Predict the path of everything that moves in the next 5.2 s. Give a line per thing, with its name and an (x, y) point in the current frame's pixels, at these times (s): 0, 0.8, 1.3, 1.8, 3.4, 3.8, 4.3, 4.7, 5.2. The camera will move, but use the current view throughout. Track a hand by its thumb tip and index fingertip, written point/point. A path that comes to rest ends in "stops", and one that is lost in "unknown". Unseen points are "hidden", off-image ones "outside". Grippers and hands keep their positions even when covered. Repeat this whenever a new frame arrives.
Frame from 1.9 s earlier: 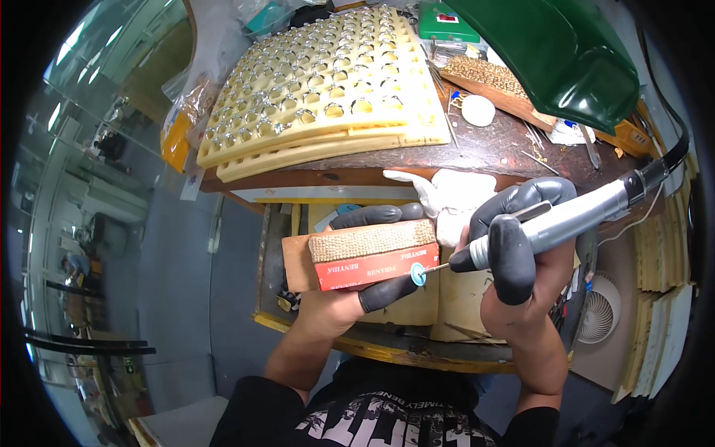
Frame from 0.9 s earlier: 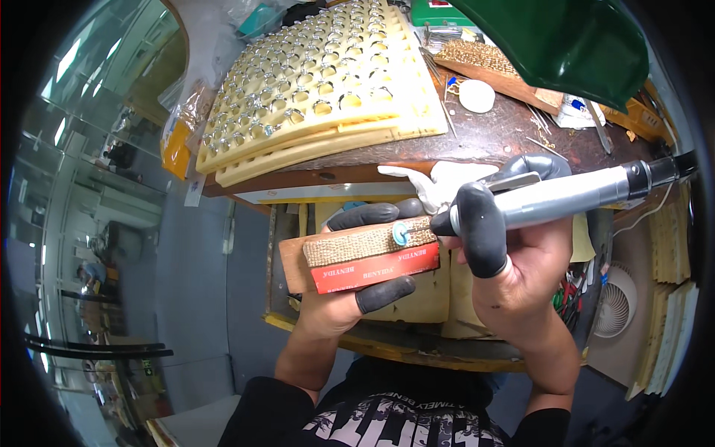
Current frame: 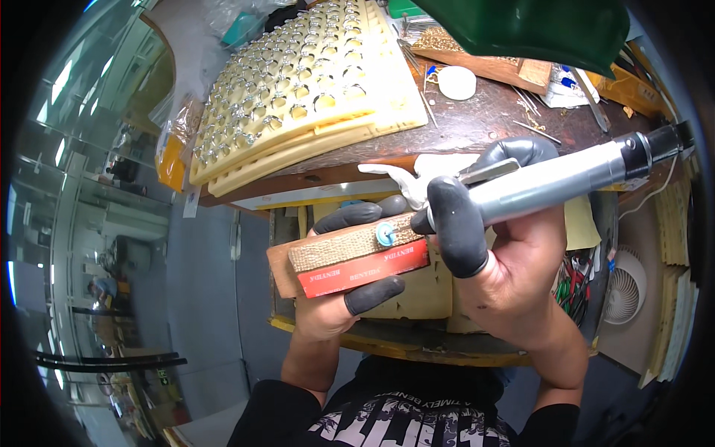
silver rotary handpiece with blue polishing wheel: (534, 187) (536, 186) (537, 185) (535, 185) (532, 208) (537, 200) (558, 192) (560, 193) (556, 200)
right hand: (438, 208)/(463, 173) (434, 211)/(455, 179) (437, 207)/(456, 181) (430, 204)/(455, 177) (428, 251)/(455, 183) (451, 233)/(467, 183) (479, 209)/(481, 172) (476, 207)/(495, 174) (461, 212)/(486, 182)

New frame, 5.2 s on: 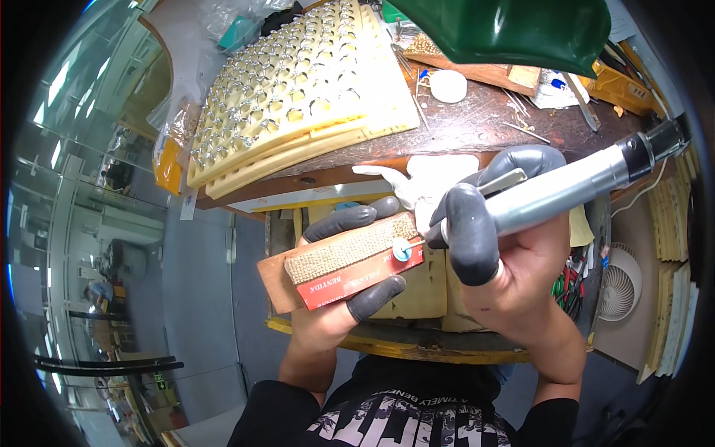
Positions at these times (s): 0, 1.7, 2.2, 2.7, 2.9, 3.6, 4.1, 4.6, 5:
silver rotary handpiece with blue polishing wheel: (543, 197) (541, 214) (538, 217) (539, 219) (540, 219) (541, 220) stops
right hand: (450, 211)/(474, 182) (439, 210)/(435, 221) (439, 215)/(436, 224) (436, 216)/(436, 220) (441, 217)/(439, 219) (433, 221)/(434, 223) (432, 225)/(428, 232) (440, 218)/(434, 229) (439, 224)/(433, 231)

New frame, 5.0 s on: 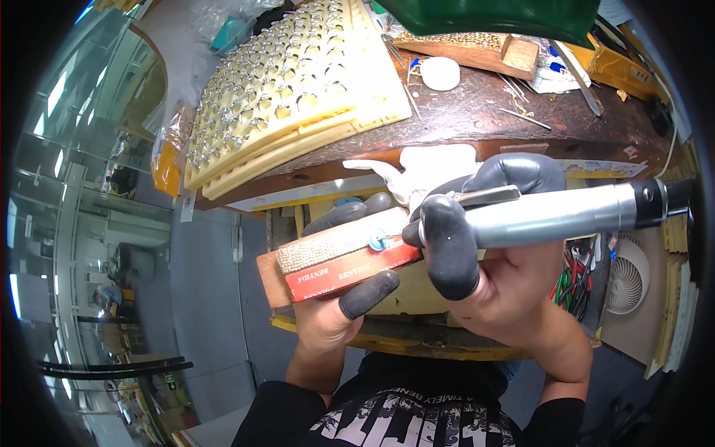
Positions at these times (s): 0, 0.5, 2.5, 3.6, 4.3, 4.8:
right hand: (433, 218)/(429, 225) (432, 216)/(431, 228) (432, 211)/(429, 222) (437, 210)/(442, 208) (433, 212)/(429, 218) (436, 213)/(430, 216)

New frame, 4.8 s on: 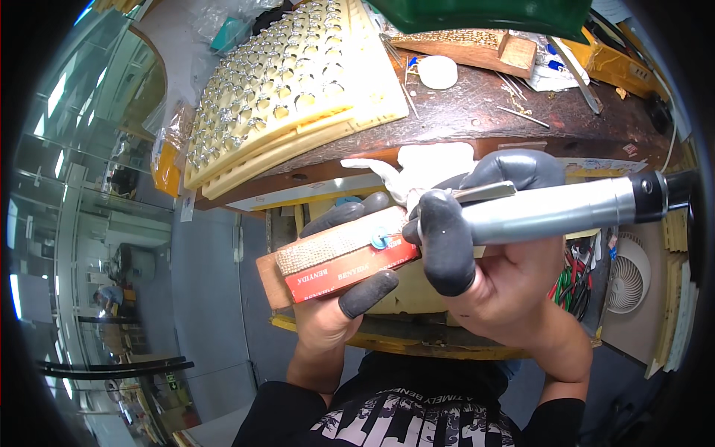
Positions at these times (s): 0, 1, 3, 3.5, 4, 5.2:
silver rotary handpiece with blue polishing wheel: (541, 212) (548, 190) (540, 209) stops
right hand: (432, 211)/(427, 215) (449, 202)/(474, 165) (432, 207)/(432, 215) (430, 209)/(432, 215) (427, 211)/(431, 206) (425, 220)/(446, 196)

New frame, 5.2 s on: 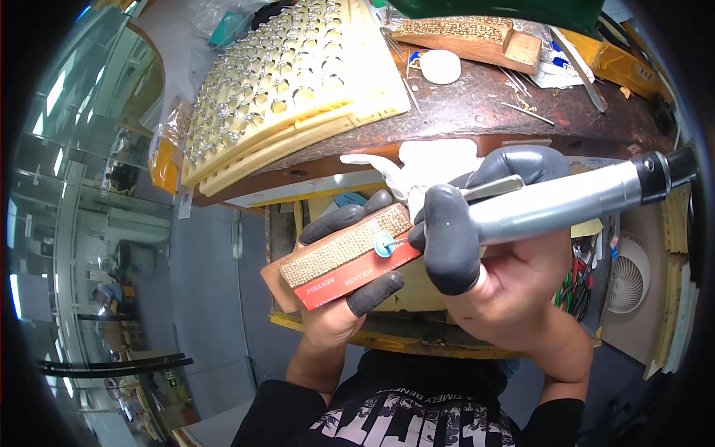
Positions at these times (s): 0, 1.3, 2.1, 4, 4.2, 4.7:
silver rotary handpiece with blue polishing wheel: (544, 208) (543, 200) (542, 198) (541, 194) stops
right hand: (429, 219)/(450, 193) (418, 217)/(437, 198) (419, 211)/(443, 180) (414, 211)/(444, 184) (416, 211)/(443, 187) (414, 212)/(445, 179)

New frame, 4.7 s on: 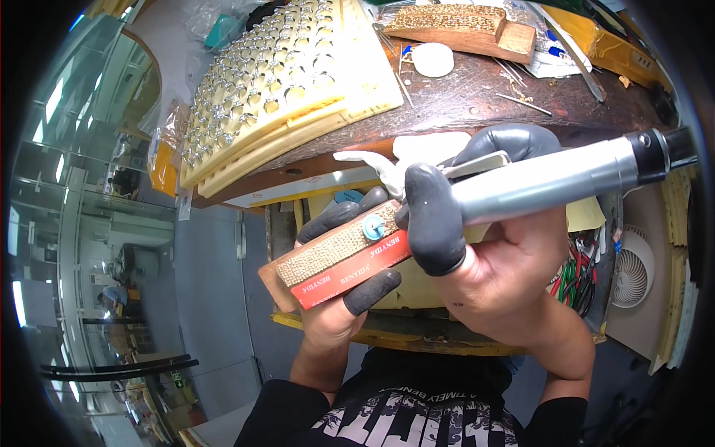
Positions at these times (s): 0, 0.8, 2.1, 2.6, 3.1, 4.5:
right hand: (406, 207)/(437, 174) (406, 211)/(432, 183) (402, 205)/(428, 180) (403, 202)/(428, 174) (406, 199)/(427, 177) (404, 203)/(422, 178)

